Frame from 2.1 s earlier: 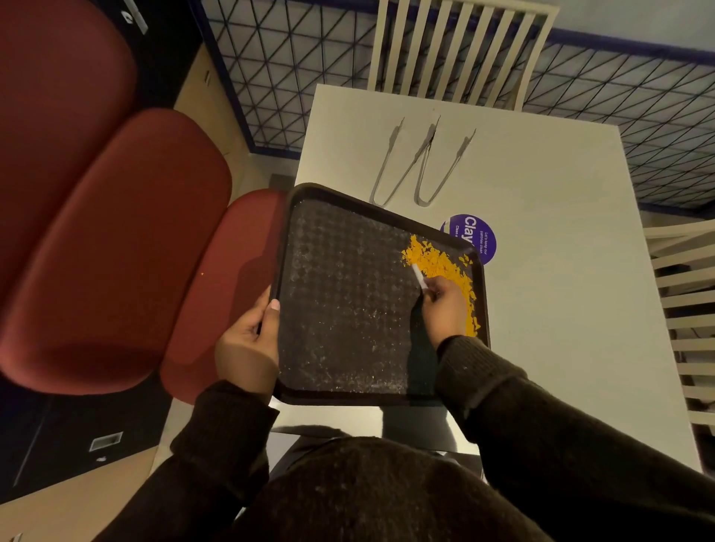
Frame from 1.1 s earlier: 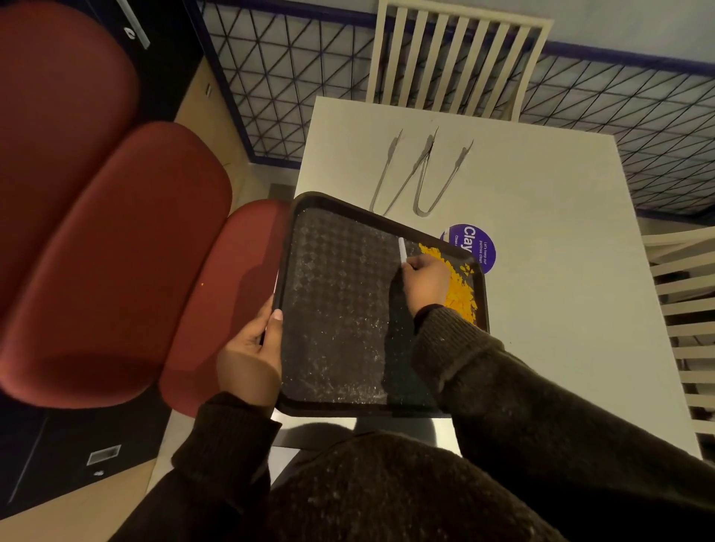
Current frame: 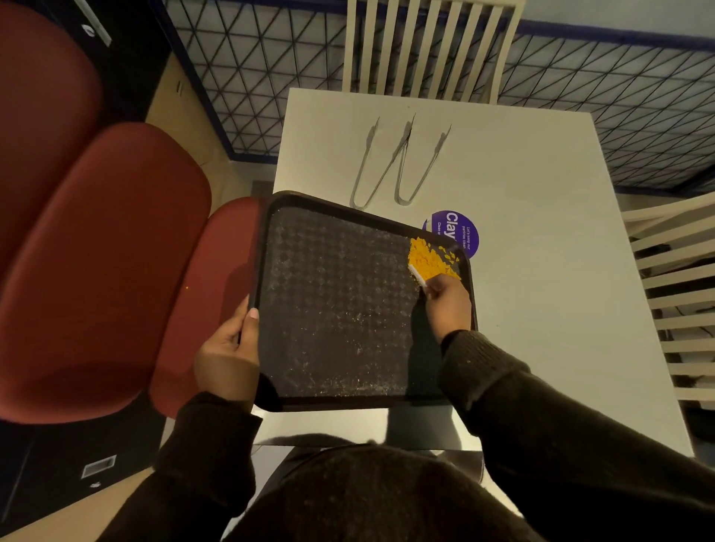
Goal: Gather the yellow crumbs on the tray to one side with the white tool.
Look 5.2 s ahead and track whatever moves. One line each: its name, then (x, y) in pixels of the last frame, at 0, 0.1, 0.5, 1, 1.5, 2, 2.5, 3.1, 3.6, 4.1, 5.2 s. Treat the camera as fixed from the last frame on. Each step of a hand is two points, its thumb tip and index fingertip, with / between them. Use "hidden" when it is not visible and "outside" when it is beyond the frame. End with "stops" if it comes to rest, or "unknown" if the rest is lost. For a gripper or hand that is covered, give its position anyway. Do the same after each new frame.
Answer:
small white stick tool: (418, 276) (419, 291) (433, 373) (441, 337) (435, 357) (437, 329) (438, 355) (449, 339) (433, 325) (402, 302) (412, 260)
pile of yellow crumbs: (432, 262) (434, 267) (441, 290) (437, 290) (438, 292) (437, 288) (437, 290) (438, 291) (436, 286) (439, 286) (440, 265)
left hand: (254, 314)/(249, 300) (251, 312)/(248, 298) (251, 308)/(248, 294) (244, 318)/(240, 304) (243, 320)/(238, 307) (242, 317)/(238, 305) (241, 315)/(238, 303) (242, 318)/(238, 304) (241, 318)/(240, 304) (246, 325)/(242, 313) (249, 329)/(244, 317)
right hand: (432, 288)/(426, 285) (433, 304)/(426, 301) (450, 388)/(438, 377) (456, 345)/(450, 341) (452, 369)/(444, 358) (448, 337)/(444, 335) (455, 371)/(445, 360) (461, 353)/(454, 347) (448, 336)/(440, 338) (407, 321)/(403, 312) (419, 274)/(414, 273)

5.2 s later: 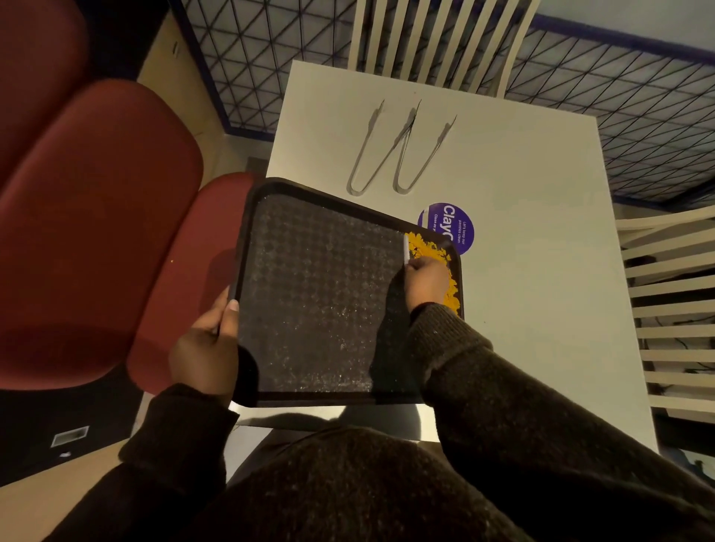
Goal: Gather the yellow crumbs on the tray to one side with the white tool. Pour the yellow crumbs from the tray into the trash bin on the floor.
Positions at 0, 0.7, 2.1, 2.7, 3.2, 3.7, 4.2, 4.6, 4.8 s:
dark brown plastic tray: (341, 300) (341, 298) (362, 356) outside outside outside outside outside outside
small white stick tool: (406, 249) (417, 251) (420, 298) (451, 470) outside outside (443, 541) (449, 496) (451, 495)
pile of yellow crumbs: (433, 257) (434, 251) (446, 298) (463, 408) (459, 508) outside (464, 520) (465, 481) (462, 475)
left hand: (232, 306)/(229, 294) (229, 304)/(227, 293) (289, 369)/(292, 364) outside outside outside outside outside outside
right hand: (412, 264)/(407, 263) (420, 261)/(417, 265) (435, 349)/(431, 368) outside/(526, 536) outside outside outside outside outside

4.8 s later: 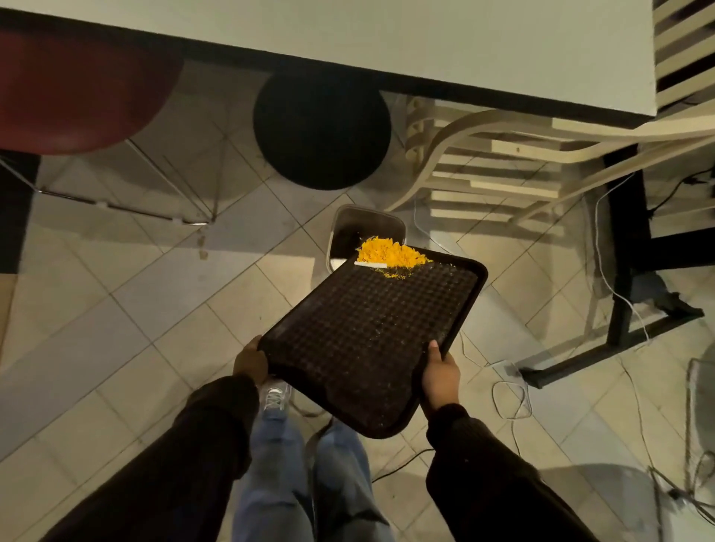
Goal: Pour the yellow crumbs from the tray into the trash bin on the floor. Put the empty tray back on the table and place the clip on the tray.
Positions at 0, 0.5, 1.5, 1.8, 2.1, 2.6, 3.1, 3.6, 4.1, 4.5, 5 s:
dark brown plastic tray: (375, 332) (378, 313) (373, 273) (374, 272) (375, 270) (373, 271) (376, 294) outside (350, 183) outside outside
pile of yellow crumbs: (391, 254) (382, 249) (339, 250) stops
left hand: (270, 356)/(274, 342) (272, 351)/(275, 338) (302, 340)/(305, 334) (306, 343)/(313, 337) (307, 348)/(315, 341) (308, 348)/(314, 340) (273, 356)/(283, 353) outside/(50, 468) outside outside outside
right hand: (434, 341)/(426, 343) (438, 313)/(432, 307) (429, 245)/(420, 243) (431, 237)/(421, 239) (432, 231)/(422, 233) (435, 232)/(432, 235) (437, 265)/(441, 264) outside (370, 413)/(481, 296) (244, 169)/(305, 185) (363, 118)/(417, 104)

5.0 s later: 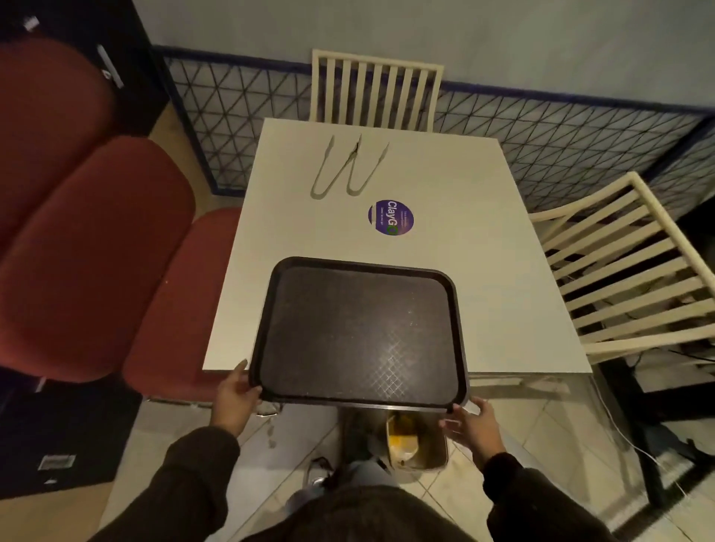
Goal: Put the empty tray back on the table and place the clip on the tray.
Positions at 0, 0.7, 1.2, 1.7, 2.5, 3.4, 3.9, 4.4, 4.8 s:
dark brown plastic tray: (361, 333) (406, 260) (449, 221) (448, 184) (436, 164) stops
metal tongs: (365, 169) (365, 169) (365, 169) (365, 169) (365, 169) (365, 169) (355, 151) (363, 163) (403, 192)
left hand: (260, 392)/(253, 365) (322, 304)/(313, 284) (387, 258)/(379, 241) (396, 216)/(384, 203) (368, 191)/(360, 185) (324, 191)/(326, 186) (314, 182)/(307, 173) (315, 183)/(303, 175) (337, 187)/(307, 176)
right hand: (451, 416)/(470, 397) (486, 325)/(496, 315) (532, 270)/(535, 266) (522, 220)/(522, 216) (494, 206)/(508, 204) (414, 192)/(420, 190) (344, 172)/(357, 156) (361, 184)/(369, 160) (397, 214)/(408, 197)

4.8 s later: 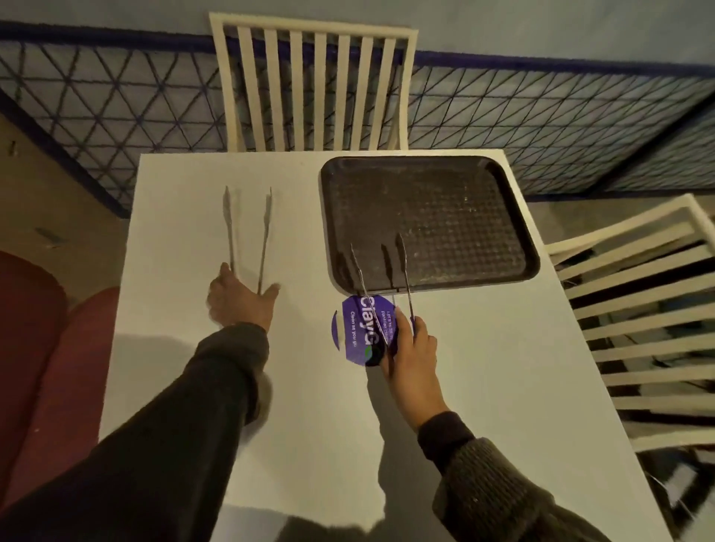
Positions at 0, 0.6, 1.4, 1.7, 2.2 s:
metal tongs: (248, 246) (290, 261) (354, 225) (373, 213) (381, 214)
metal tongs: (387, 293) (468, 219) (464, 210) (471, 216) (477, 217)
left hand: (278, 283)/(224, 269) (314, 306)/(279, 291) (381, 266)/(352, 256) (403, 244)/(368, 232) (412, 250)/(371, 239)
right hand: (382, 345)/(396, 309) (462, 262)/(477, 226) (468, 244)/(487, 221) (480, 269)/(494, 245) (485, 280)/(497, 257)

